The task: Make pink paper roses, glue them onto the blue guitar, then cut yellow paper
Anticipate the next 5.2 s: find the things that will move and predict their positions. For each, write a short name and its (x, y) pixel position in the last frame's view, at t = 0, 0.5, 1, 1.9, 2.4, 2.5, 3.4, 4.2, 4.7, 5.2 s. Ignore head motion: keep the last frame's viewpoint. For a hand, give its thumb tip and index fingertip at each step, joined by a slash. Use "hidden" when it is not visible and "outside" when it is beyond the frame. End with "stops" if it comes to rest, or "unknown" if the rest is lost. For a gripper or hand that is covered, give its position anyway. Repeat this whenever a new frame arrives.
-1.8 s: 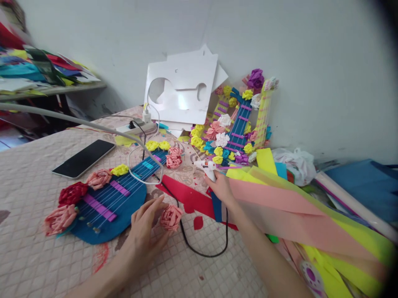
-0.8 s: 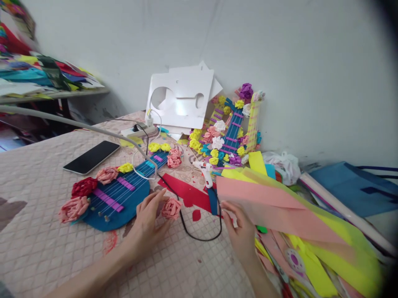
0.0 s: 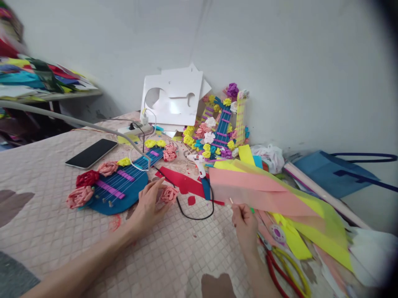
pink paper rose: (169, 195) (168, 196) (166, 194) (174, 187) (174, 197) (170, 198) stops
left hand: (168, 200)/(166, 179) (168, 201)/(165, 180) (166, 200)/(163, 179) (175, 192)/(172, 171) (174, 203)/(173, 181) (169, 204)/(170, 184) (165, 211)/(167, 196) (219, 208)/(218, 222) (224, 235)/(221, 243) (220, 241)/(230, 232)
right hand: (236, 204)/(236, 215) (201, 189)/(201, 192) (230, 179)/(228, 181) (235, 210)/(231, 206) (231, 213)/(227, 214) (234, 213)/(226, 210) (242, 213)/(221, 202) (239, 212)/(226, 205) (243, 210)/(240, 206) (234, 218)/(232, 208)

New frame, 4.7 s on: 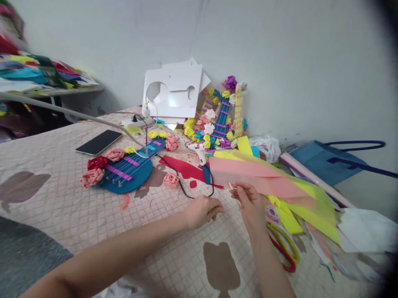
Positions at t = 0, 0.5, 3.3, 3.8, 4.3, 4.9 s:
left hand: (223, 209)/(220, 217) (219, 216)/(228, 208) unknown
right hand: (240, 188)/(237, 186) (231, 193)/(230, 186) (213, 202)/(209, 202) (212, 203)/(208, 204) stops

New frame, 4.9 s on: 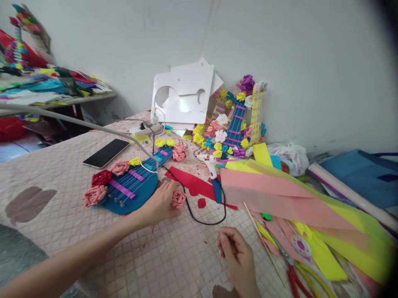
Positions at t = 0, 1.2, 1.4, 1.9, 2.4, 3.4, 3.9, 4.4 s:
pink paper rose: (178, 199) (179, 197) (177, 199) (175, 200) (181, 204) (182, 210) (187, 223) (185, 221)
left hand: (178, 210)/(181, 189) (180, 204)/(183, 185) (178, 206)/(181, 187) (175, 208)/(179, 188) (194, 207)/(192, 200) (183, 218)/(190, 197) (184, 237)/(196, 209) (178, 220)/(184, 196)
right hand: (222, 237)/(217, 235) (215, 243)/(209, 244) (218, 230)/(213, 229) (204, 202)/(202, 200) (200, 199)/(202, 196) (213, 175)/(216, 169) (205, 165)/(208, 168) (213, 167)/(216, 173)

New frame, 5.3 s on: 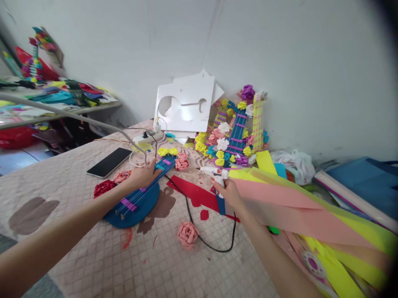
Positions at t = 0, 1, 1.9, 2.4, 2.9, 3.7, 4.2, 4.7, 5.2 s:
white hot glue gun: (216, 174) (219, 178) (220, 180) (220, 183) (228, 192) (218, 191) (223, 201) (229, 239) (163, 271)
small red paper disc: (196, 202) (196, 202) (190, 196) (166, 197) (131, 211) (172, 235) (155, 240) (149, 255) (111, 250)
right hand: (213, 181)/(217, 188) (217, 184)/(220, 192) (219, 187)/(222, 195) (217, 191)/(218, 192) (222, 201)/(222, 198) (216, 199)/(217, 193) (217, 211)/(219, 208) (220, 246)/(224, 246) (171, 288)/(172, 288)

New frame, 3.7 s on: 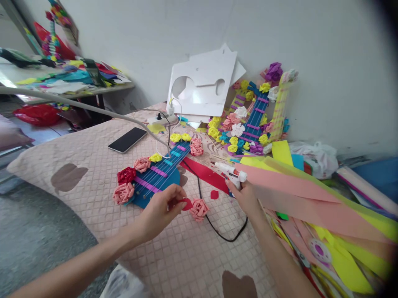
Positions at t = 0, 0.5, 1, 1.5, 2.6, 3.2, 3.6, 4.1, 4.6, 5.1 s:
white hot glue gun: (231, 173) (237, 181) (242, 211) (183, 227) (154, 208) (159, 213) (163, 220) (170, 223) (188, 219) (249, 216)
small red paper disc: (186, 204) (171, 207) (165, 218) (133, 211) (128, 210) (131, 206) (132, 205) stops
left hand: (185, 203)/(183, 203) (168, 208)/(167, 211) (161, 221)/(166, 220) (128, 218)/(132, 213) (122, 216)/(127, 213) (126, 212)/(132, 208) (133, 210)/(137, 205) (133, 212)/(138, 203) (128, 211)/(134, 201) (188, 219)/(188, 219)
right hand: (227, 181)/(229, 176) (229, 190)/(231, 188) (232, 218)/(234, 220) (186, 244)/(186, 244) (154, 222)/(152, 218) (159, 228)/(157, 220) (162, 237)/(159, 226) (168, 240)/(165, 233) (183, 239)/(180, 236) (247, 227)/(236, 228)

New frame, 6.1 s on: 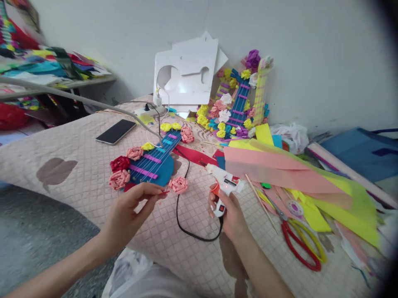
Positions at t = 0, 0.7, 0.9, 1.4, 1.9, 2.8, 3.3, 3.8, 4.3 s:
white hot glue gun: (225, 182) (156, 191) (155, 191) (159, 191) (170, 191) (176, 188) (179, 185) (184, 189) (171, 186)
small red paper disc: (165, 191) (130, 195) (129, 197) (131, 194) (139, 190) stops
left hand: (156, 199)/(161, 196) (125, 207)/(131, 203) (125, 206)/(130, 202) (126, 204)/(131, 201) (133, 201)/(139, 194) (138, 201)/(145, 194) (139, 200)/(146, 194) (137, 213)/(142, 209) (141, 219)/(146, 216)
right hand: (219, 191)/(213, 190) (158, 203)/(152, 194) (156, 201)/(150, 188) (160, 202)/(156, 193) (167, 204)/(164, 196) (172, 200)/(172, 195) (175, 197)/(175, 196) (180, 201)/(180, 202) (169, 199)/(168, 196)

